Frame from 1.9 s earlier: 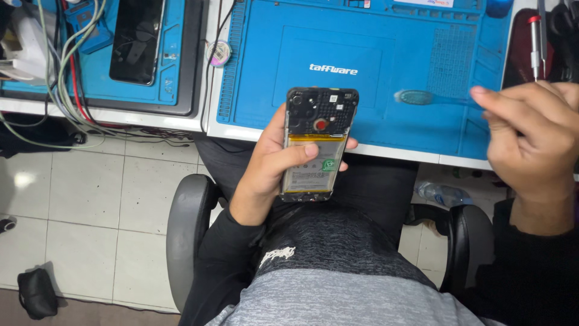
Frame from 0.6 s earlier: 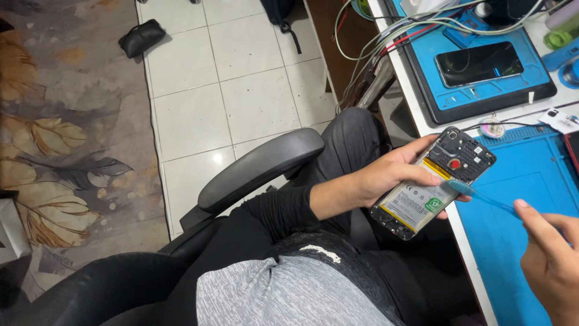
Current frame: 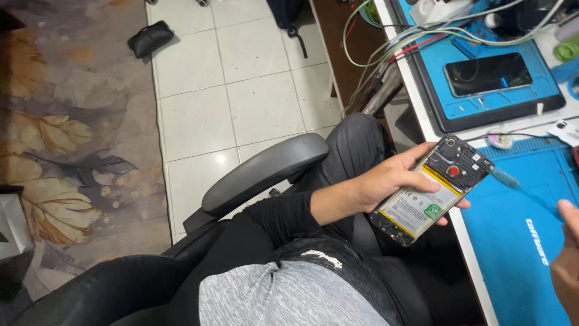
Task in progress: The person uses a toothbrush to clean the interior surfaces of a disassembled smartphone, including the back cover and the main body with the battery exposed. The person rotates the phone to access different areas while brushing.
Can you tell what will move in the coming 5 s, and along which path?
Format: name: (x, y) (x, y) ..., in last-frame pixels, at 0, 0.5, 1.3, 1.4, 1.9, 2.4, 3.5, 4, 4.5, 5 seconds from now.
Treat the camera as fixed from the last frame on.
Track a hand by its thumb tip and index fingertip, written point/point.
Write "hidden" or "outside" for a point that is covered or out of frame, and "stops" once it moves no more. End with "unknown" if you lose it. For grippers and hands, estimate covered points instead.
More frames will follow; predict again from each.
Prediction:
opened smartphone with exposed battery: (432, 190) (408, 174) (388, 133) (389, 132) (370, 190) (396, 121) (393, 178) (395, 180) (401, 182) (405, 188)
blue toothbrush: (550, 209) (468, 163) (256, 86) (255, 87) (297, 85) (300, 94) (478, 176) (490, 187) (495, 190) (521, 205)
left hand: (434, 185)/(457, 148) (413, 164)/(426, 130) (364, 130)/(380, 125) (366, 131)/(382, 126) (371, 132)/(385, 128) (376, 132)/(393, 129) (400, 164)/(410, 137) (401, 167)/(413, 136) (406, 171)/(422, 142) (411, 178)/(429, 151)
right hand: (563, 228)/(558, 210) (489, 182)/(480, 158) (289, 127)/(262, 81) (292, 131)/(267, 83) (319, 124)/(302, 82) (328, 139)/(311, 90) (495, 196)/(482, 177) (501, 197)/(493, 177) (511, 212)/(502, 193) (521, 223)/(521, 201)

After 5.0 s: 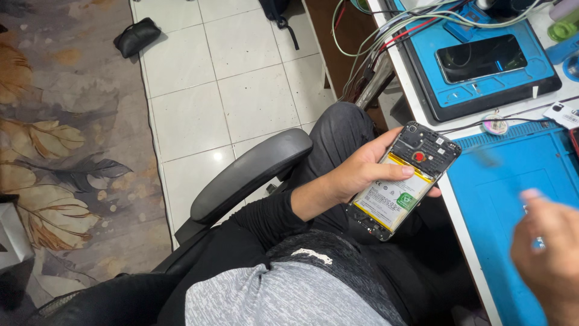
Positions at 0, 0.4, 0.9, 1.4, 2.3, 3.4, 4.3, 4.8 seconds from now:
opened smartphone with exposed battery: (404, 181) (404, 173) (419, 176) (425, 181) (411, 176) (434, 182) (464, 200) (504, 200)
blue toothbrush: (525, 192) (477, 202) (549, 201) (552, 191) (498, 183) (520, 216) (563, 247) (544, 253)
left hand: (410, 171)/(427, 142) (413, 166)/(432, 129) (428, 173)/(451, 125) (431, 180)/(453, 131) (418, 177)/(436, 129) (447, 176)/(464, 153) (474, 199)/(510, 171) (482, 205)/(518, 192)
right hand: (526, 211)/(525, 188) (521, 218)/(506, 200) (543, 214)/(531, 196) (557, 226)/(542, 201) (529, 207)/(515, 189) (538, 244)/(525, 219) outside/(574, 255) (561, 282)/(565, 266)

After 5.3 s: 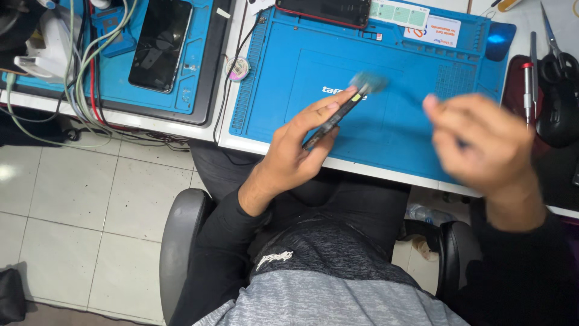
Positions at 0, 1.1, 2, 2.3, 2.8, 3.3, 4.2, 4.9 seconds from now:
opened smartphone with exposed battery: (337, 118) (330, 131) (328, 137) (327, 139) (325, 146) (325, 141) (324, 110) (309, 99)
blue toothbrush: (422, 101) (407, 95) (379, 141) (381, 147) (399, 125) (397, 93) (370, 184) (355, 172)
left hand: (333, 132)/(336, 108) (298, 89)/(331, 54) (328, 99)/(350, 73) (330, 98)/(352, 67) (324, 106)/(356, 80) (308, 127)/(347, 78) (298, 83)/(337, 31) (281, 75)/(314, 59)
right hand: (440, 114)/(428, 106) (430, 108)/(417, 99) (401, 145)/(383, 135) (407, 149)/(392, 142) (415, 132)/(399, 124) (430, 115)/(414, 103) (383, 184)/(373, 177) (376, 181)/(371, 177)

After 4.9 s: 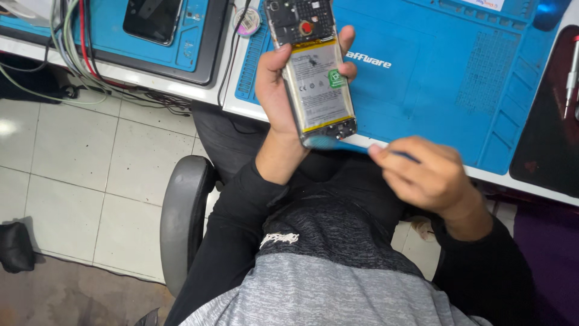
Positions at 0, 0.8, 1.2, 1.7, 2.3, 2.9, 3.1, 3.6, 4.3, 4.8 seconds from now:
opened smartphone with exposed battery: (314, 71) (339, 81) (337, 75) (359, 85) (367, 99) (360, 111) (355, 117) (347, 70) (342, 116) (350, 124)
blue toothbrush: (365, 150) (366, 129) (393, 135) (406, 154) (407, 153) (418, 138) (492, 48) (430, 83) (421, 121) (453, 107)
left hand: (284, 46)/(318, 26) (317, 46)/(339, 46) (322, 43)/(332, 19) (361, 68)/(379, 44) (369, 79)/(392, 54) (361, 92)/(387, 58) (352, 106)/(375, 58) (343, 80)/(339, 56) (336, 101)/(355, 68) (345, 111)/(370, 72)
right hand: (387, 160)/(381, 154) (392, 144)/(377, 133) (416, 141)/(405, 136) (424, 164)/(418, 156) (432, 150)/(429, 146) (428, 134)/(432, 133) (488, 75)/(483, 66) (441, 96)/(440, 81) (447, 118)/(437, 110) (463, 102)/(465, 103)

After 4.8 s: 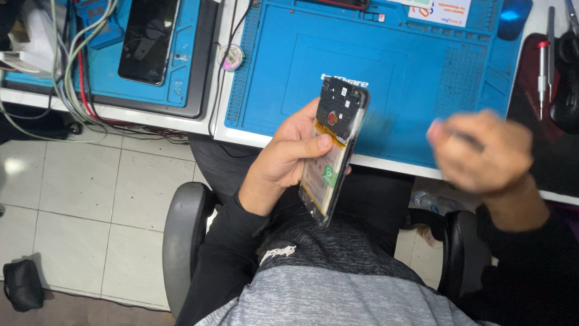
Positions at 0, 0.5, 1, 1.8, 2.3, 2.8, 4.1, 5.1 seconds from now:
opened smartphone with exposed battery: (333, 149) (332, 93) (350, 81) (343, 108) (340, 92) (344, 92) (348, 95) (349, 81)
blue toothbrush: (428, 131) (411, 101) (418, 89) (421, 83) (364, 145) (380, 128) (408, 86) (423, 116)
left hand: (327, 139)/(350, 98) (330, 103)/(332, 78) (335, 117)/(354, 59) (334, 95)/(353, 75) (329, 79)/(353, 95) (330, 85)/(358, 77) (313, 68)/(370, 56) (313, 59)/(361, 40)
right hand: (437, 127)/(439, 128) (420, 114)/(418, 101) (427, 105)/(424, 93) (423, 108)/(415, 100) (378, 141)/(372, 136) (402, 127)/(391, 119) (419, 101)/(404, 90) (431, 135)/(426, 121)

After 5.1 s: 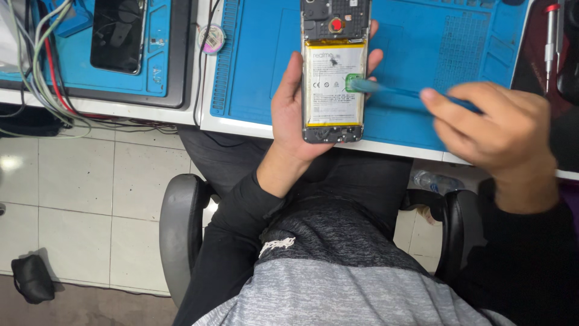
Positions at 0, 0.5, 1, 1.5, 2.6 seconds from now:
opened smartphone with exposed battery: (335, 68) (352, 76) (362, 89) (353, 80) (387, 83)
blue toothbrush: (413, 94) (397, 143) (428, 87) (378, 160) (507, 50)
left hand: (295, 49)/(342, 24) (311, 56)/(370, 40) (316, 69)/(359, 38) (323, 65)/(350, 27) (368, 95)/(371, 35)
right hand: (424, 114)/(417, 100) (414, 147)/(409, 137) (433, 102)/(430, 93) (404, 170)/(387, 164) (382, 76)/outside

